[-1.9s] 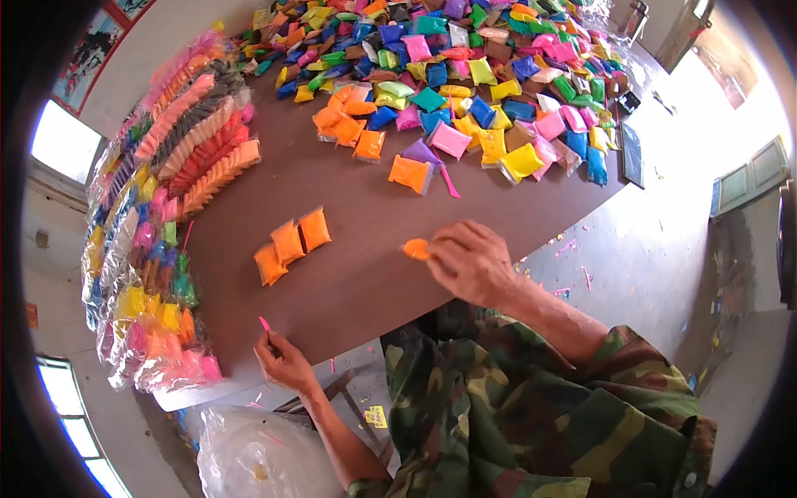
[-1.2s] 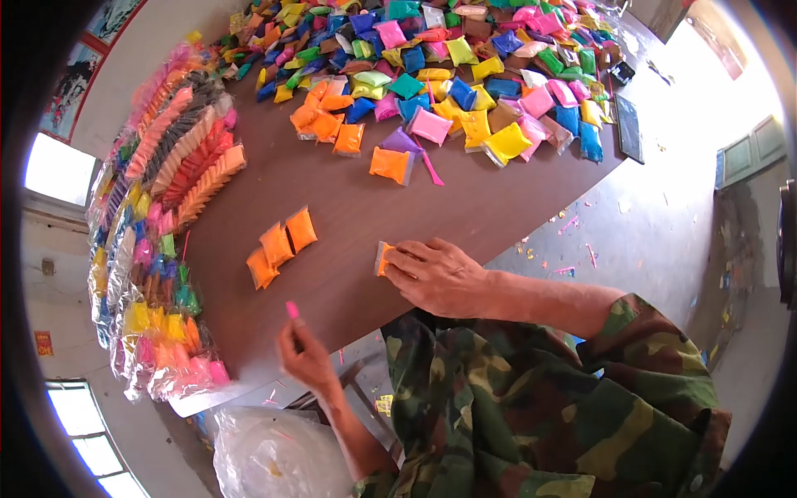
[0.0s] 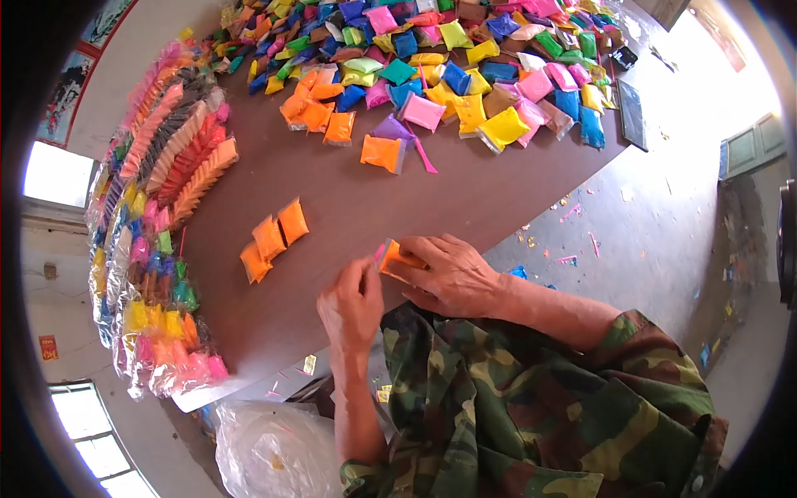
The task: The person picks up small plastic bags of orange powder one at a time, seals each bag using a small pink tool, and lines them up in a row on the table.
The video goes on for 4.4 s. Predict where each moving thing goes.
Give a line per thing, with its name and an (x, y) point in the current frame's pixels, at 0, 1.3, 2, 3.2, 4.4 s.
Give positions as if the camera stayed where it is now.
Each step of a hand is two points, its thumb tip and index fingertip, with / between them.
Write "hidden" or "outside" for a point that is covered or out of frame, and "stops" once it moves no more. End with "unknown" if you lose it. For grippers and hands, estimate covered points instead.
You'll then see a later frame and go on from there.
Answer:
small pink tool: (380, 254) (383, 254) (397, 284) (361, 285) (276, 306)
orange powder bag: (397, 260) (399, 263) (395, 262) (393, 268) (397, 280)
left hand: (374, 266)/(372, 264) (378, 268)/(375, 263) (391, 297)/(388, 294) (365, 295)/(363, 298) (281, 314)/(279, 313)
right hand: (410, 290)/(393, 267) (416, 287)/(408, 273) (405, 282)/(403, 267) (407, 273)/(403, 263) (401, 308)/(378, 291)

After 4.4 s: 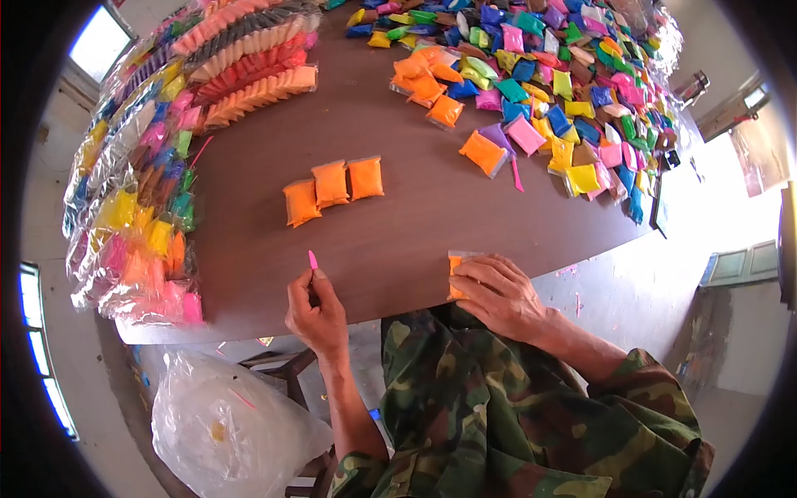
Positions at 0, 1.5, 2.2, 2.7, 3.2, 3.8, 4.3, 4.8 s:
small pink tool: (313, 261) (313, 264) (313, 261) (314, 262) (315, 262) (416, 258) (455, 234) (464, 241)
orange powder bag: (462, 275) (365, 176) stops
orange powder bag: (483, 153) hidden (469, 226) (467, 226) (482, 231) (483, 245) (488, 246) (491, 254)
left hand: (316, 272)/(311, 270) (316, 273)/(313, 273) (316, 273)/(313, 273) (317, 273)/(313, 271) (318, 272)/(316, 272) (416, 271)/(411, 268) (450, 246)/(448, 242) (458, 254)/(455, 250)
right hand: (460, 304)/(453, 280) (443, 161)/(437, 130) (472, 263)/(469, 216) (463, 277)/(466, 214) (494, 265)/(490, 233) (479, 278)/(491, 231) (487, 272)/(495, 239) (494, 276)/(496, 255)

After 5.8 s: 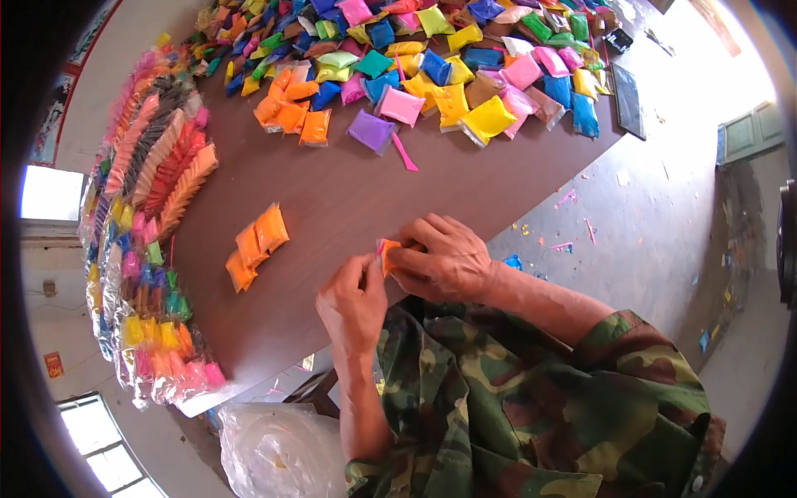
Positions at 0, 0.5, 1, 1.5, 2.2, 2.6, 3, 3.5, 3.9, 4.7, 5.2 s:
small pink tool: (379, 249) (369, 269) (379, 260) (364, 243) (369, 262) (371, 261) (380, 270) (280, 312) (268, 316) (265, 323) (266, 323)
orange powder bag: (392, 258) (392, 259) (394, 258) (392, 258) (392, 257) (393, 256) (392, 256) (398, 256) (402, 254) (309, 212) (290, 218)
left hand: (374, 261)/(372, 263) (365, 283)/(362, 285) (375, 269)/(372, 271) (362, 255)/(358, 257) (370, 275)/(368, 278) (371, 272)/(366, 276) (378, 283)/(374, 287) (282, 321)/(282, 321) (273, 324)/(273, 325) (268, 330)/(268, 330) (270, 330)/(268, 330)
right hand: (402, 274)/(402, 261) (401, 277)/(402, 261) (403, 274)/(403, 260) (403, 274)/(402, 258) (408, 266)/(404, 259) (406, 265)/(406, 260) (404, 264)/(405, 260) (427, 294)/(396, 265) (431, 289)/(398, 264) (317, 232)/(303, 211) (302, 237)/(283, 220)

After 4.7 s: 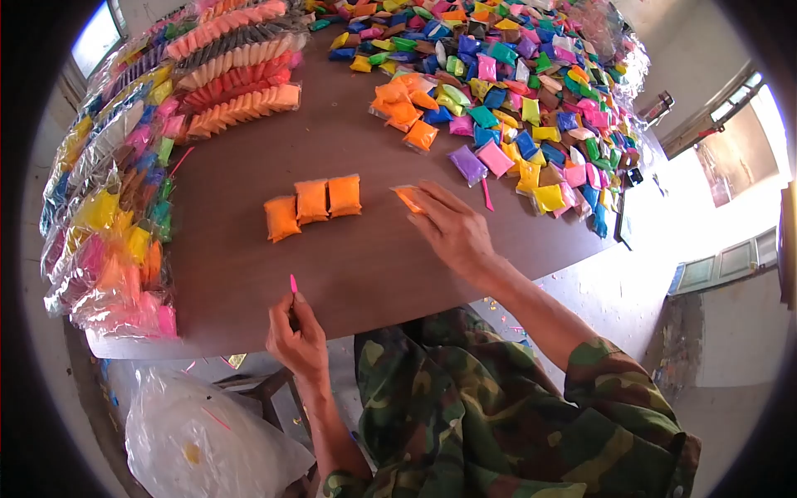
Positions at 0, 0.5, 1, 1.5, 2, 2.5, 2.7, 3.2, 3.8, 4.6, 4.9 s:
small pink tool: (294, 285) (292, 287) (292, 287) (292, 286) (290, 286) (292, 287) (292, 286) (291, 287) (293, 286) (447, 260) (451, 253)
orange powder bag: (408, 198) (376, 195) stops
orange powder bag: (421, 136) (421, 136) (421, 136) (421, 136) (413, 171) (447, 240) (452, 239) (458, 245) stops
left hand: (296, 295)/(292, 295) (295, 295)/(291, 295) (294, 298)/(290, 296) (295, 296)/(291, 295) (292, 296)/(289, 295) (293, 297)/(290, 296) (294, 296)/(291, 297) (292, 297)/(291, 298) (296, 296)/(292, 296) (439, 270)/(437, 263) (445, 257)/(446, 254)
right hand: (415, 217)/(415, 193) (384, 217)/(378, 192) (386, 216)/(378, 190) (399, 205)/(389, 174) (416, 180)/(419, 162) (447, 267)/(451, 236) (453, 273)/(455, 237) (458, 284)/(462, 244) (470, 295)/(475, 247) (472, 280)/(472, 251) (469, 276)/(470, 251)

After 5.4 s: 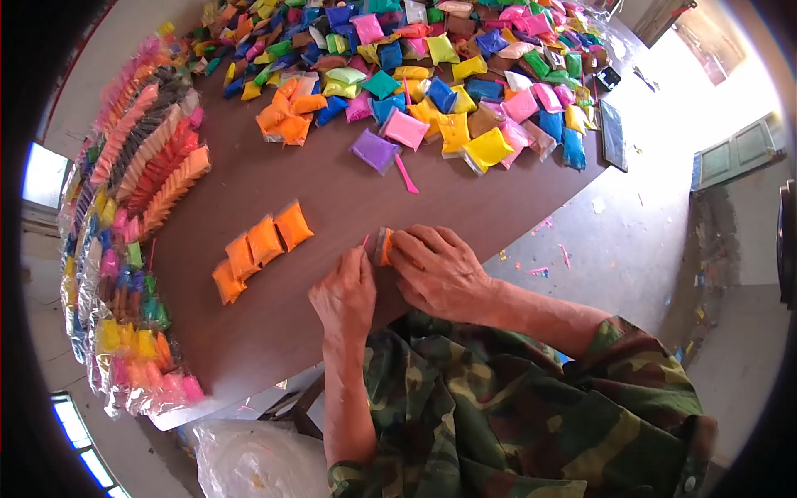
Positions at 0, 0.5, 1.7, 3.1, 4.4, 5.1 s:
small pink tool: (365, 244) (372, 254) (357, 218) (385, 265) (274, 318) (275, 317)
orange powder bag: (387, 247) (389, 247) (399, 247) (403, 251) (286, 226) (290, 226)
left hand: (362, 258)/(359, 255) (371, 267)/(369, 266) (354, 232)/(351, 232) (380, 273)/(376, 272) (278, 326)/(273, 326) (279, 327)/(275, 327)
right hand: (406, 284)/(392, 256) (409, 281)/(396, 255) (410, 277)/(397, 253) (422, 268)/(411, 254) (287, 246)/(281, 232) (290, 164)/(276, 131)

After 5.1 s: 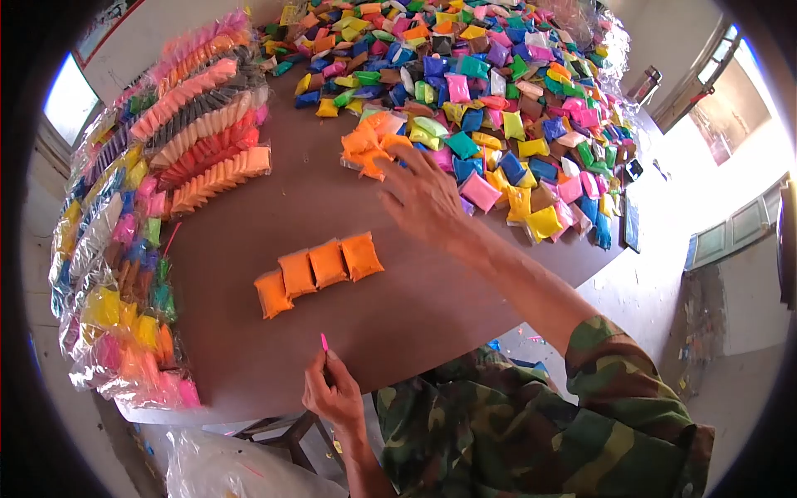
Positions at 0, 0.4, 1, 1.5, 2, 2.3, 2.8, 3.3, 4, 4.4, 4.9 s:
orange powder bag: hidden hidden (447, 261) (452, 272) (458, 274) stops
orange powder bag: hidden hidden (462, 274) (468, 296) (483, 291) (514, 285) (516, 282) (515, 274) (512, 279) (499, 307) (448, 322)
right hand: (381, 196)/(379, 161) (369, 162)/(362, 134) (457, 277)/(450, 258) (466, 302)/(460, 282) (474, 295)/(475, 269) (509, 296)/(511, 262) (492, 339)/(503, 292) (491, 335)/(503, 285) (501, 310)/(512, 272) (502, 324)/(506, 299) (456, 349)/(452, 329)

